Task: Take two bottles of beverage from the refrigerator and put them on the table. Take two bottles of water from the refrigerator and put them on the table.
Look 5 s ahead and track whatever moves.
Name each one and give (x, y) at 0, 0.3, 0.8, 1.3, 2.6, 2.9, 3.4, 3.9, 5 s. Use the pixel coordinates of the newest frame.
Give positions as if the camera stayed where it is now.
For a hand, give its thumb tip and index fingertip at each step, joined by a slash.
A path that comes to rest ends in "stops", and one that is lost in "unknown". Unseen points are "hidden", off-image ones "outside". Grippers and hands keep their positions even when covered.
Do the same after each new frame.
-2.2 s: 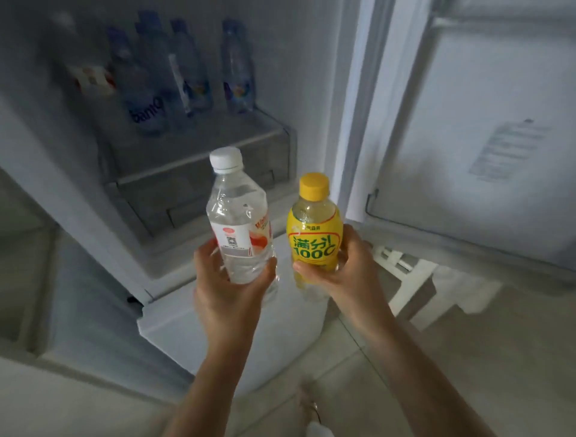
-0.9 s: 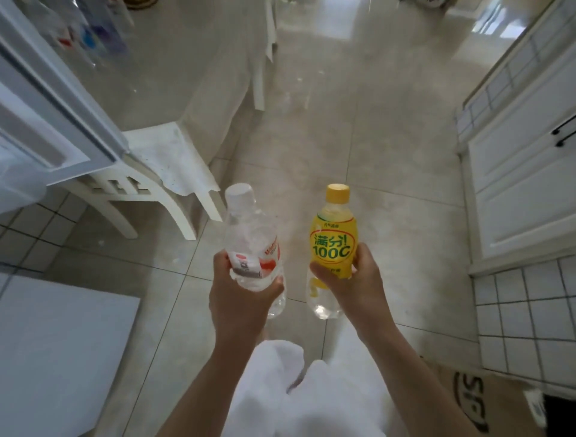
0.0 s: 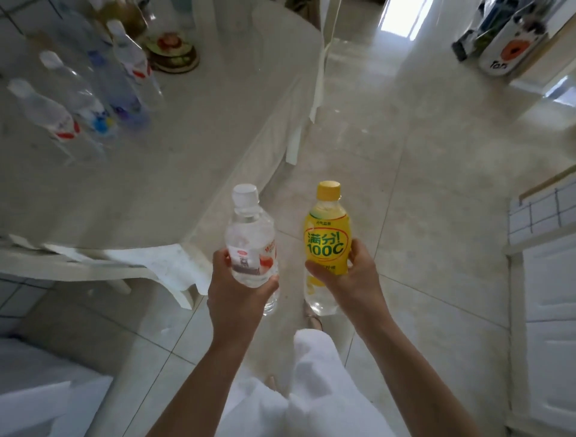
clear bottle with white cap and red-white label: (252, 248) (256, 150) (194, 84) (136, 62) (135, 76) (136, 82) (135, 82) (135, 82) hidden
yellow-label drink bottle with yellow cap: (326, 247) (309, 140) (235, 66) (173, 38) (158, 70) (160, 73) (161, 71) (161, 71) hidden
left hand: (278, 276)/(242, 259) (282, 186)/(247, 176) (225, 122)/(187, 114) (172, 91)/(134, 91) (163, 98)/(129, 105) (163, 106)/(137, 113) (181, 123)/(170, 121) (267, 203)/(261, 198) outside
right hand: (306, 266)/(328, 246) (296, 169)/(312, 153) (232, 100)/(243, 86) (180, 76)/(179, 54) (170, 97)/(161, 82) (171, 99)/(164, 86) (195, 94)/(186, 85) (248, 169)/(238, 169) outside

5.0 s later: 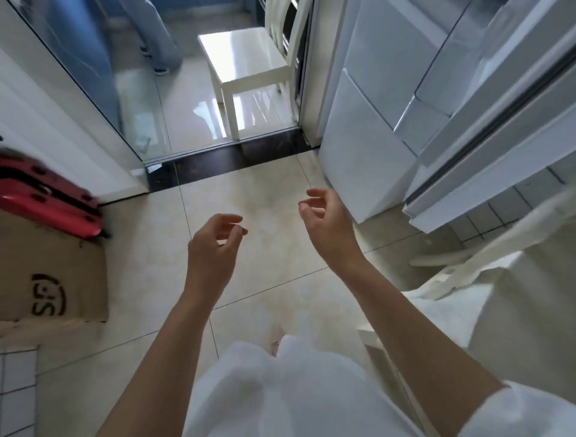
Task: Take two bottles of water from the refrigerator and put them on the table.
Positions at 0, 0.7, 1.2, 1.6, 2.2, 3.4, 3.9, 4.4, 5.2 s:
clear bottle with white cap and red-white label: hidden hidden outside outside outside outside outside outside (333, 62)
clear bottle with plain blue cap: hidden hidden outside outside outside outside outside outside (292, 80)
left hand: (236, 229)/(242, 221) (275, 37)/(280, 36) outside outside outside outside outside outside (304, 68)/(329, 55)
right hand: (304, 202)/(308, 191) (325, 33)/(335, 29) outside outside outside outside outside outside (294, 52)/(297, 77)

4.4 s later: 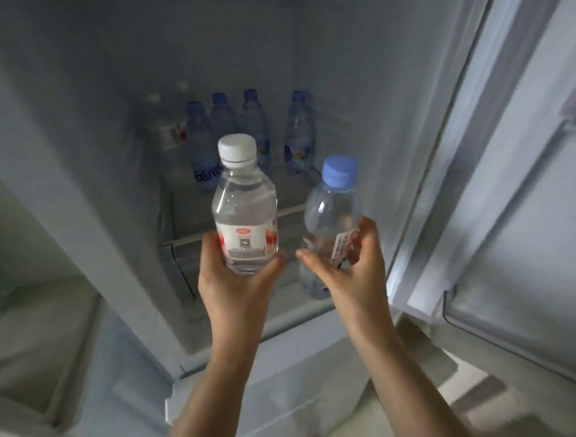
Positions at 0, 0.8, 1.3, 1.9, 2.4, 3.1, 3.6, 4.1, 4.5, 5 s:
clear bottle with white cap and red-white label: (245, 221) outside outside outside outside outside outside outside outside outside
clear bottle with plain blue cap: (330, 227) outside hidden outside outside outside outside outside outside outside
left hand: (280, 254)/(248, 238) outside unknown
right hand: (296, 253)/(335, 216) outside unknown

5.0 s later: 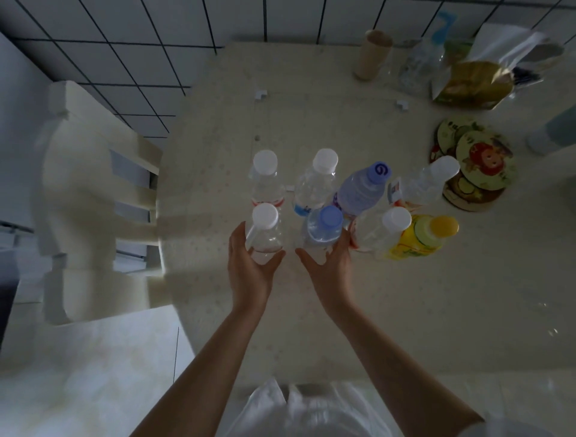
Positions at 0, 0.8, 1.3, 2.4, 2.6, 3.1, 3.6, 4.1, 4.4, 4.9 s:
left hand: (285, 250)/(246, 223) (262, 396)/(263, 384) outside outside outside outside outside outside outside outside
right hand: (296, 250)/(328, 219) (331, 391)/(337, 367) outside outside outside outside outside outside outside outside

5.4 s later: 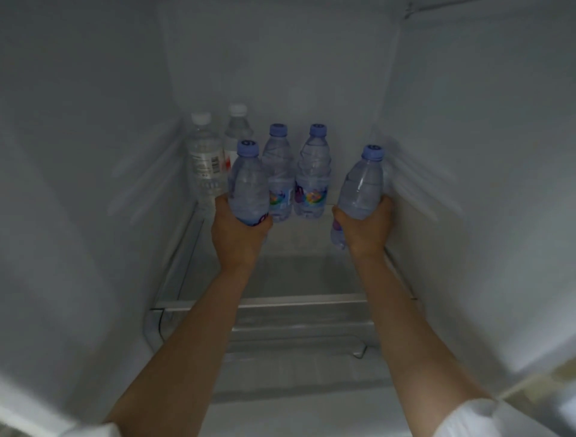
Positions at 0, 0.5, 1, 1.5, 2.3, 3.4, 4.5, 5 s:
bluish Ganten water bottle with G on cap: (249, 190) (262, 197) (279, 397) outside hidden hidden outside outside
bluish Ganten water bottle with G on cap: (359, 196) (365, 209) outside hidden hidden hidden outside outside
left hand: (272, 214)/(241, 201) (289, 229)/(251, 208) outside unknown
right hand: (335, 213)/(363, 204) (329, 226)/(373, 213) outside unknown

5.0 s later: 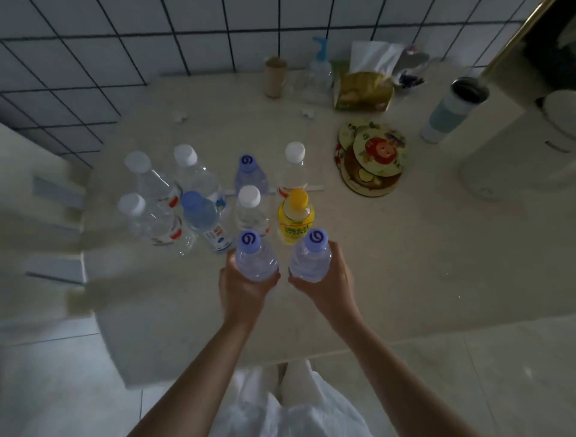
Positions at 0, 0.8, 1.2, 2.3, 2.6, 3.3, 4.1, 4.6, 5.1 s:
bluish Ganten water bottle with G on cap: (256, 258) (261, 259) (256, 261) (252, 270) (252, 270) hidden hidden hidden hidden
bluish Ganten water bottle with G on cap: (311, 257) (302, 257) (300, 259) (294, 274) (294, 274) hidden hidden hidden hidden
left hand: (281, 272)/(254, 253) (279, 263)/(268, 253) (274, 272)/(259, 252) (174, 410)/(168, 399) outside outside outside outside outside
right hand: (288, 278)/(306, 257) (283, 271)/(293, 260) (283, 276)/(299, 250) (253, 363)/(257, 336) outside outside outside outside outside

